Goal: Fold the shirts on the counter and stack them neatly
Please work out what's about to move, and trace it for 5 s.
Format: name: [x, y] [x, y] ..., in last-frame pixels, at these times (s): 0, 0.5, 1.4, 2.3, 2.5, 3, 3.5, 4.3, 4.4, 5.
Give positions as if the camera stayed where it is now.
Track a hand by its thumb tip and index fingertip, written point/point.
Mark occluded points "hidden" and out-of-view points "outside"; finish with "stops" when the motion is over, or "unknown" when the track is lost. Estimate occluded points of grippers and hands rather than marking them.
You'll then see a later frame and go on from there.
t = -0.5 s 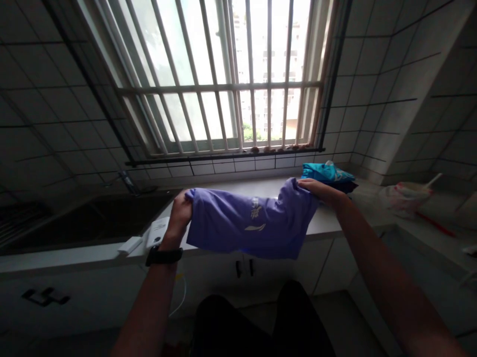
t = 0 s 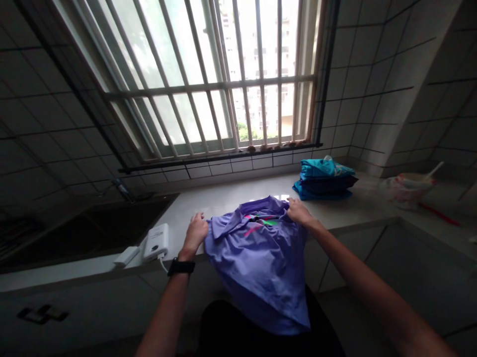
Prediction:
purple printed T-shirt: [259, 258] [256, 243] [262, 262] [261, 245] [264, 250] [241, 261] [247, 236] [248, 236] stops
left hand: [208, 219]/[207, 214] [237, 227]/[236, 227] [244, 216]/[243, 212] [237, 229]/[235, 232] [226, 226]/[223, 243] [214, 208]/[209, 218] [229, 198]/[227, 194] [230, 221]/[227, 212] stops
right hand: [287, 208]/[285, 202] [282, 219]/[281, 216] [256, 221]/[250, 228] [280, 215]/[276, 208] [283, 202]/[293, 195] [280, 203]/[279, 206] [263, 190]/[264, 177] [274, 195]/[272, 192] [275, 198]/[274, 190] [278, 203]/[277, 198]

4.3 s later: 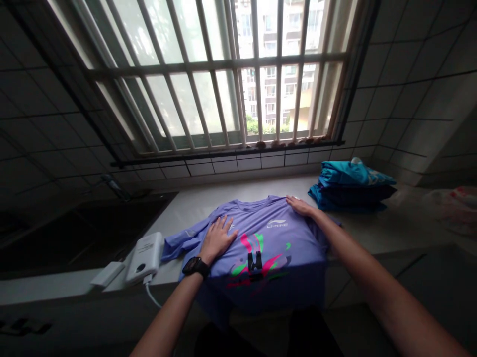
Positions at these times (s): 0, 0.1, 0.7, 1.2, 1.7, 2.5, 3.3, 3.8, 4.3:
right hand: [287, 202]/[284, 197] [289, 205]/[286, 195] [292, 212]/[290, 205] [297, 212]/[297, 204] [319, 214]/[316, 210] [289, 192]/[279, 187] [268, 226]/[261, 219] [259, 243]/[258, 229] [269, 217]/[273, 213]

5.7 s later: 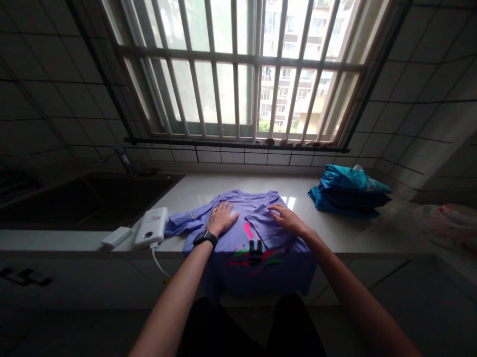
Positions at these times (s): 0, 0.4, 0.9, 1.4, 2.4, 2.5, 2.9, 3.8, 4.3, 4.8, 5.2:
purple printed T-shirt: [253, 242] [253, 241] [255, 241] [254, 243] [254, 242] [255, 242] [259, 243] [260, 250] [256, 247] [257, 233] [256, 236]
left hand: [237, 213]/[232, 204] [237, 213]/[232, 204] [237, 213]/[232, 204] [240, 216]/[239, 209] [199, 191]/[197, 202] [202, 178]/[208, 192] [239, 222]/[238, 210] [235, 229]/[238, 220] [221, 217]/[218, 217] [220, 199]/[218, 197] [217, 231]/[222, 228]
right hand: [270, 213]/[265, 211] [281, 201]/[280, 201] [272, 210]/[273, 203] [271, 211]/[276, 202] [274, 214]/[277, 204] [274, 214]/[277, 204] [273, 214]/[276, 204] [276, 220]/[280, 210] [284, 215]/[284, 209] [299, 199]/[299, 194] [301, 244]/[290, 232]

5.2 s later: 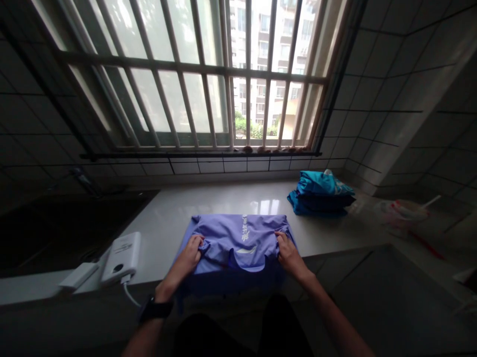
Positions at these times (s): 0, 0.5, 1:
left hand: [198, 250]/[203, 246] [190, 250]/[197, 241] [187, 266]/[193, 258]
right hand: [282, 252]/[271, 241] [284, 240]/[277, 234] [287, 253]/[280, 248]

